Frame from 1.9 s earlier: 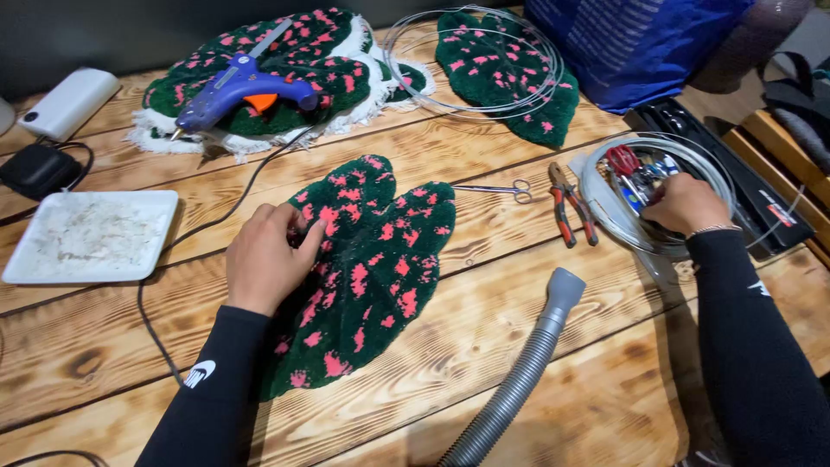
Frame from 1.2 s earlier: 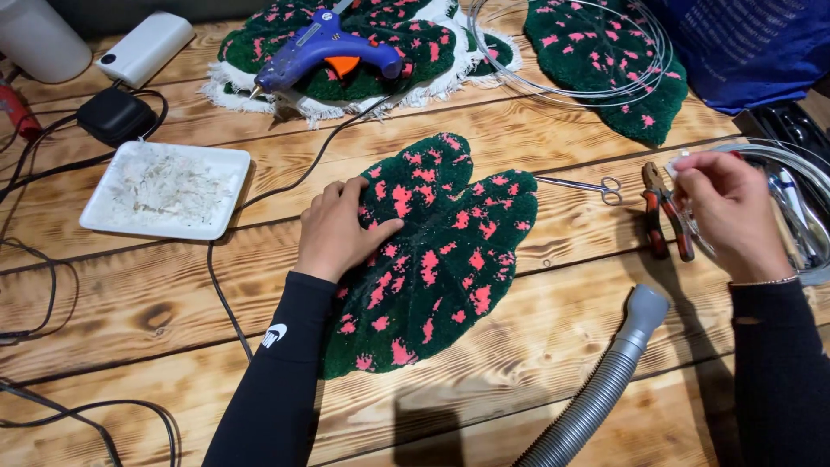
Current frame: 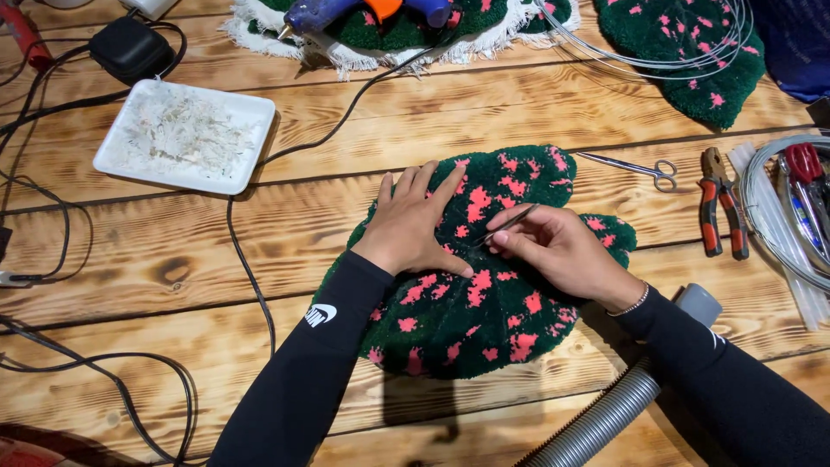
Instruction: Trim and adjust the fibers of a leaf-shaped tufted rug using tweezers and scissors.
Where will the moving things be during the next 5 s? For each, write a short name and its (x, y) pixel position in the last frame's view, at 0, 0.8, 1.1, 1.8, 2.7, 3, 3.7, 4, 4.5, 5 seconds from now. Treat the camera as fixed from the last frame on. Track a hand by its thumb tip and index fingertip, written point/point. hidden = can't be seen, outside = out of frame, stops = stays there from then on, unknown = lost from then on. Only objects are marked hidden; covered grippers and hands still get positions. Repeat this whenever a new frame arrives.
metal tweezers: (507, 226) (508, 244) (507, 245) (514, 237) (514, 237) (519, 235) (514, 244) (521, 235) (509, 251) (511, 250)
right hand: (502, 238)/(490, 230) (499, 260)/(496, 249) (498, 260)/(494, 250) (503, 254)/(501, 245) (501, 251)/(499, 238) (504, 247)/(502, 235) (503, 262)/(504, 247) (505, 251)/(510, 239) (499, 267)/(500, 255) (499, 267)/(499, 253)

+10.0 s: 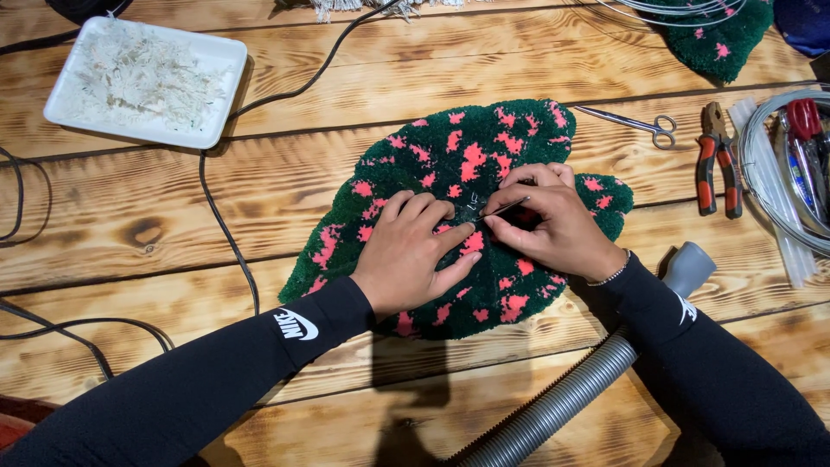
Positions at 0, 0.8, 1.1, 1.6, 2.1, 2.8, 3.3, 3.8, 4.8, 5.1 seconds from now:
left hand: (475, 261)/(470, 231) (475, 260)/(469, 230) (476, 260)/(469, 230) (476, 259)/(468, 229) (476, 259)/(468, 230) (476, 260)/(468, 230) (476, 258)/(469, 230) (476, 259)/(469, 231) (475, 258)/(462, 225) (475, 260)/(461, 216)

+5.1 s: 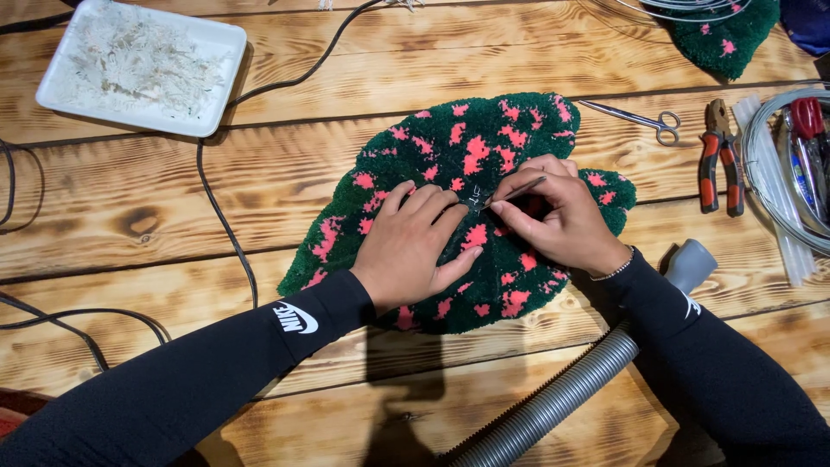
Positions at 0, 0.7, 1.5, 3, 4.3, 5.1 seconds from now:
metal tweezers: (515, 193) (509, 196) (517, 187) (449, 169) stops
small silver scissors: (637, 118) (637, 118) (637, 118) (614, 107) (550, 206) (529, 206)
left hand: (476, 256)/(463, 211) (475, 255)/(464, 211) (477, 258)/(466, 204) (457, 187)/(461, 183) (452, 186)/(453, 189) (451, 187)/(453, 191)
right hand: (496, 214)/(499, 201) (494, 218)/(496, 205) (498, 210)/(503, 197) (615, 129)/(622, 111) (588, 221)/(571, 225) (562, 234)/(560, 222)

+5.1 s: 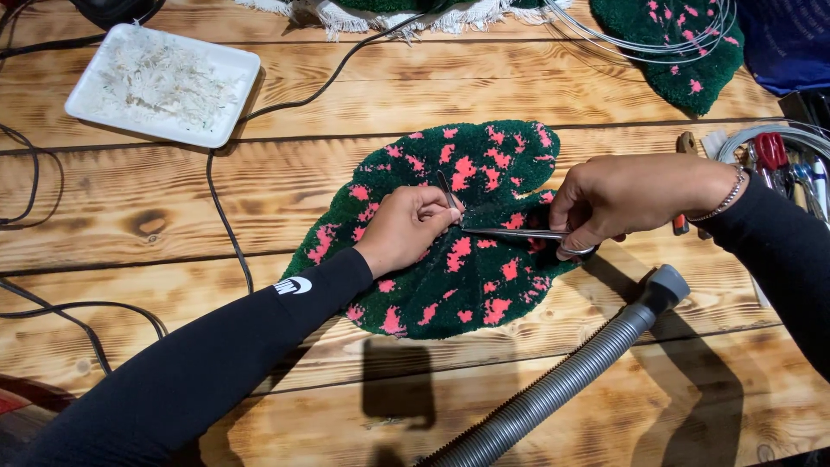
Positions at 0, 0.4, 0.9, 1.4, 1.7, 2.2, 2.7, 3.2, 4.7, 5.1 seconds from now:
metal tweezers: (449, 195) (447, 194) (448, 195) (448, 194) (447, 195) (448, 194) (448, 194) (439, 185) (370, 116) (384, 125)
small silver scissors: (528, 233) (527, 237) (528, 236) (528, 238) (527, 239) (525, 242) (525, 243) (526, 244) (530, 191) (509, 184)
left hand: (455, 214)/(456, 218) (454, 213)/(454, 218) (455, 215)/(456, 218) (455, 214)/(451, 221) (455, 213)/(453, 219) (455, 213)/(454, 219) (455, 213)/(453, 219) (452, 202)/(454, 205) (389, 139)/(396, 133) (385, 153)/(394, 134)
right hand: (559, 261)/(557, 249) (559, 268)/(556, 253) (557, 264)/(555, 252) (554, 268)/(551, 254) (556, 267)/(548, 248) (553, 275)/(551, 256) (550, 276)/(548, 257) (571, 275)/(565, 256) (537, 237)/(543, 226) (530, 224)/(529, 206)

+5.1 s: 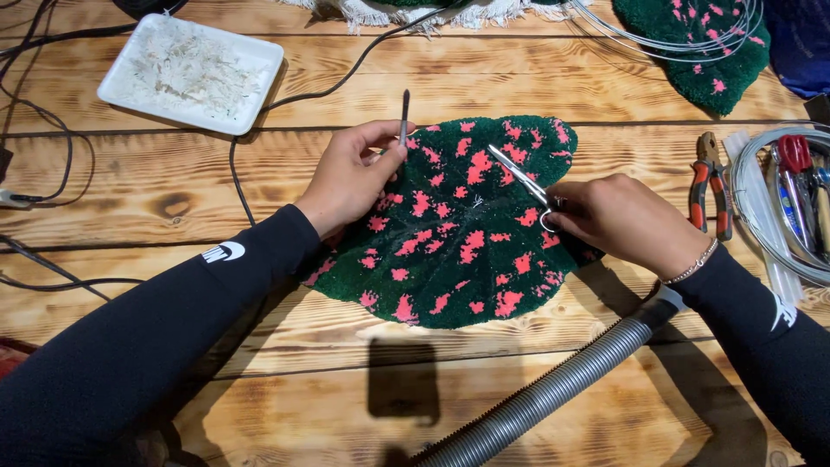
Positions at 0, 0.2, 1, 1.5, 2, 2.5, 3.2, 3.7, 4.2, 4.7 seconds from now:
metal tweezers: (403, 122) (427, 133) (410, 238) (412, 246) (413, 245) (409, 247) (457, 187) (499, 170) (501, 170) (403, 240)
left hand: (404, 150)/(413, 132) (417, 162)/(421, 140) (379, 230)/(369, 209) (377, 227)/(371, 207) (377, 236)/(371, 209) stops
right hand: (547, 223)/(546, 205) (534, 210)/(537, 188) (406, 252)/(402, 238) (410, 259)/(406, 250) (410, 257)/(406, 249) (409, 261)/(404, 253) (444, 203)/(446, 192) (490, 182)/(496, 177) (491, 180)/(495, 169) (396, 260)/(396, 245)

